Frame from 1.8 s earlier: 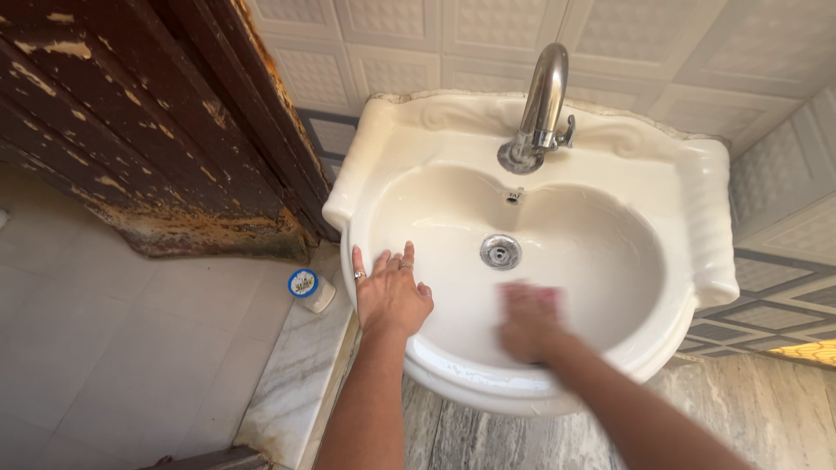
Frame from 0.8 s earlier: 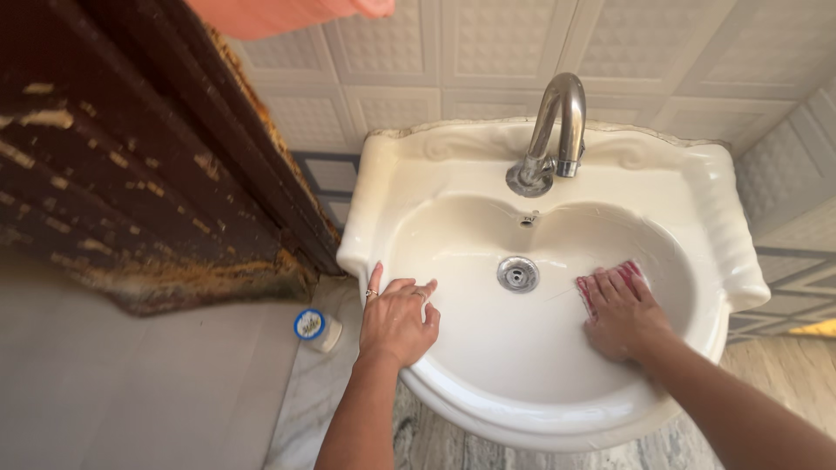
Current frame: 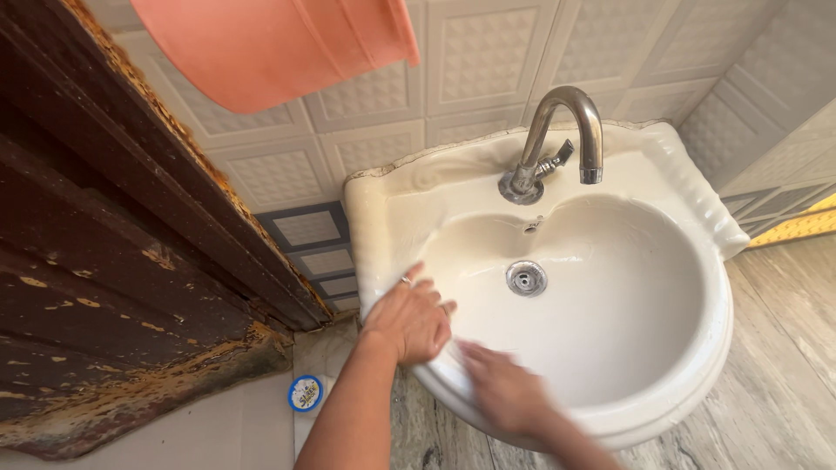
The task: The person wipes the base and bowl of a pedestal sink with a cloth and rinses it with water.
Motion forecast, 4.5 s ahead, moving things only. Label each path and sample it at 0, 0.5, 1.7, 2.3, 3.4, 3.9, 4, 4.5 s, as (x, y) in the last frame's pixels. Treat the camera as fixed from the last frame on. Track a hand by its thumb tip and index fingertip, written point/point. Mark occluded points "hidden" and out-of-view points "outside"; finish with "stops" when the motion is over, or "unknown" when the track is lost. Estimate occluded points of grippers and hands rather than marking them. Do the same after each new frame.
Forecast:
red scrubbing cloth: (483, 363) (485, 380) (415, 323) (442, 370) (574, 416) (702, 298) (709, 307) (714, 263)
left hand: (439, 324)/(441, 314) (431, 269)/(380, 212) (437, 271)/(387, 220) (437, 273)/(390, 223) (510, 353)/(491, 358) (689, 348)/(663, 375) (680, 326)/(659, 350) (695, 262)/(669, 261)
right hand: (473, 372)/(465, 350) (423, 396)/(442, 332) (406, 341)/(429, 295) (447, 383)/(454, 337) (583, 424)/(586, 420) (717, 296)/(702, 280) (702, 315)/(729, 276) (710, 258)/(743, 262)

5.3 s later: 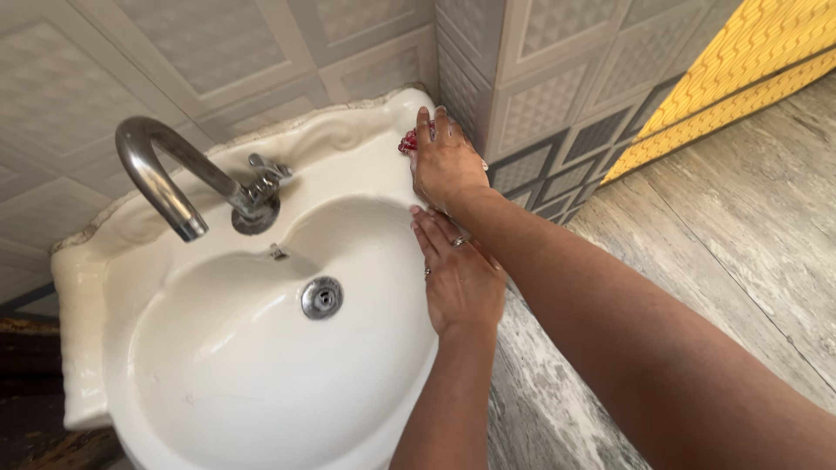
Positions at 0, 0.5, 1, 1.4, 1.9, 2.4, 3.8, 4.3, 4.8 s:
red scrubbing cloth: (413, 141) (407, 102) (467, 176) (426, 114) (473, 161) (431, 92) (471, 178) (430, 100) (447, 171)
left hand: (476, 233)/(425, 204) (485, 225)/(445, 176) (478, 211)/(431, 167) (502, 239)/(424, 180) (496, 241)/(421, 175) (503, 236)/(420, 181) (486, 232)/(424, 181) (510, 237)/(412, 181) (485, 237)/(433, 182)
right hand: (412, 154)/(425, 109) (401, 117)/(429, 84) (458, 187)/(484, 160) (411, 123)/(447, 108) (424, 183)/(480, 181) (386, 126)/(448, 108) (433, 193)/(481, 185) (396, 125)/(446, 103) (434, 185)/(467, 141)

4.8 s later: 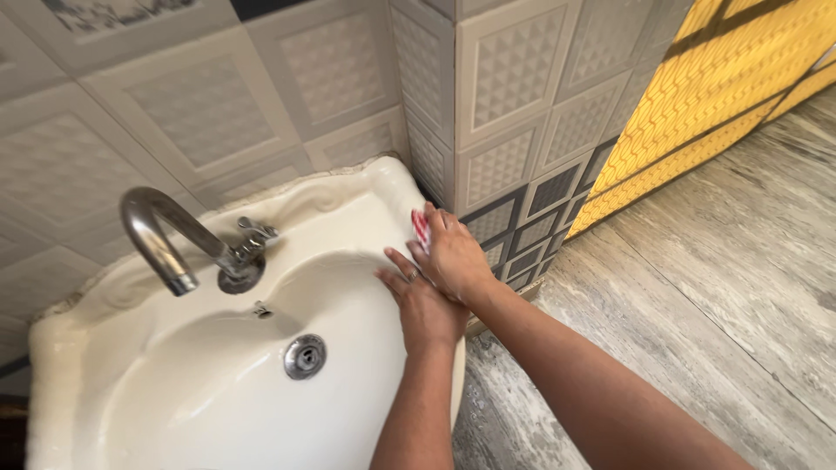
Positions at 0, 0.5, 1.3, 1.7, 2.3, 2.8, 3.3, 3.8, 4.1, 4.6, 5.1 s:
red scrubbing cloth: (421, 230) (375, 240) (296, 248) (308, 233) (259, 285) (148, 198) (164, 198) (242, 321) (281, 348) (276, 386) (238, 369)
chrome tap handle: (257, 230) (257, 230) (257, 230) (257, 230) (257, 230) (257, 230) (257, 230) (257, 230) (244, 250) (246, 243) (246, 243)
left hand: (460, 287)/(408, 240) (317, 338)/(323, 303) (237, 332)/(237, 274) (237, 332)/(235, 271) (237, 333)/(229, 269) (232, 331)/(224, 267) (232, 332)/(221, 260) (194, 293)/(202, 272) (270, 253)/(258, 228) (271, 318)/(287, 306) (284, 295)/(299, 301)
right hand: (409, 243)/(436, 203) (330, 262)/(346, 221) (268, 286)/(281, 246) (281, 255)/(301, 227) (248, 293)/(265, 272) (148, 233)/(167, 196) (139, 218)/(179, 206) (223, 301)/(240, 307) (309, 318)/(291, 323) (304, 334)/(280, 339) (292, 326)/(265, 337)

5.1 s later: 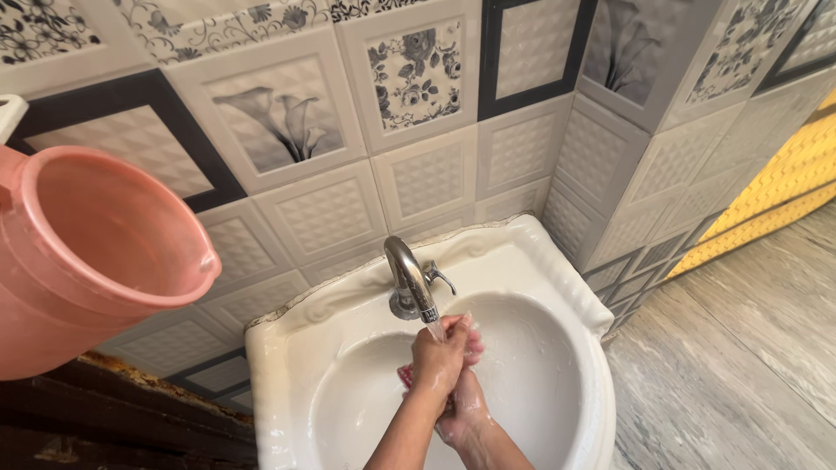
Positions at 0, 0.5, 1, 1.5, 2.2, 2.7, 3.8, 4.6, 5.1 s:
red scrubbing cloth: (410, 379) (436, 394) (442, 343) (453, 353) (450, 389) (434, 373) (425, 359) (408, 347) (408, 348)
left hand: (465, 320)/(472, 326) (433, 321)/(426, 311) (446, 293)/(447, 289) (418, 297)/(416, 280) (429, 283)/(438, 268) (427, 274)/(435, 260) (439, 285)/(455, 303) (444, 291)/(462, 290) (447, 293)/(462, 286)
right hand: (455, 347)/(430, 354) (449, 356)/(427, 353) (457, 323)/(445, 319) (466, 335)/(455, 331) (482, 381)/(458, 365) (455, 359)/(446, 352) (452, 343)/(447, 338) (438, 326)/(424, 317) (437, 323)/(424, 314)

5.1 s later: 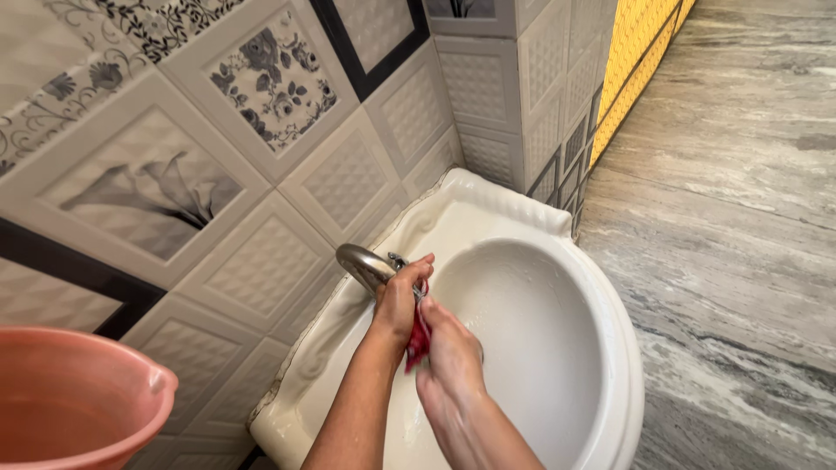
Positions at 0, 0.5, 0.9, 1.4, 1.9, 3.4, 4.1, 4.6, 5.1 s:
red scrubbing cloth: (417, 337) (418, 338) (419, 349) (438, 344) (421, 335) (430, 354) (411, 331) (409, 343) (442, 352)
left hand: (423, 266)/(433, 254) (422, 264)/(430, 253) (420, 252)/(424, 271) (419, 260)/(440, 268) (423, 267)/(436, 280) (419, 250)/(417, 257) (425, 267)/(415, 256) (424, 253)/(415, 252) (421, 251)/(406, 266)
right hand: (430, 298)/(413, 298) (429, 303)/(415, 304) (435, 312)/(421, 312) (457, 315)/(444, 307) (429, 300)/(419, 298) (451, 321)/(442, 320) (429, 294)/(414, 294) (429, 301)/(412, 308) (457, 325)/(443, 323)

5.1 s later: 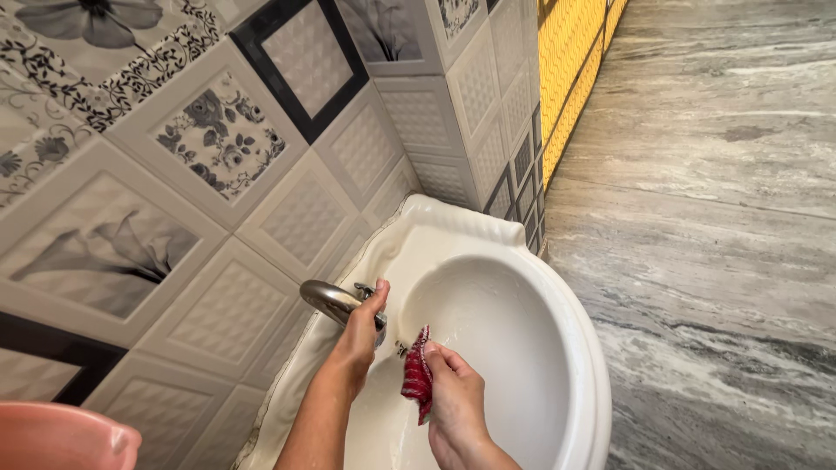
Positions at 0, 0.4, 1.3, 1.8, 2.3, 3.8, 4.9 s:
red scrubbing cloth: (417, 376) (380, 361) (382, 375) (387, 376) (386, 346) (314, 298) (423, 344)
left hand: (383, 281)/(375, 296) (382, 280)/(390, 316) (379, 281)/(394, 317) (381, 281)/(380, 307) (385, 283)/(400, 323) (405, 326)/(402, 318) (378, 330)/(397, 329)
right hand: (428, 348)/(415, 347) (393, 325)/(378, 330) (393, 331)/(378, 341) (400, 338)/(387, 346) (403, 315)/(386, 324) (330, 309)/(331, 272) (409, 337)/(413, 342)

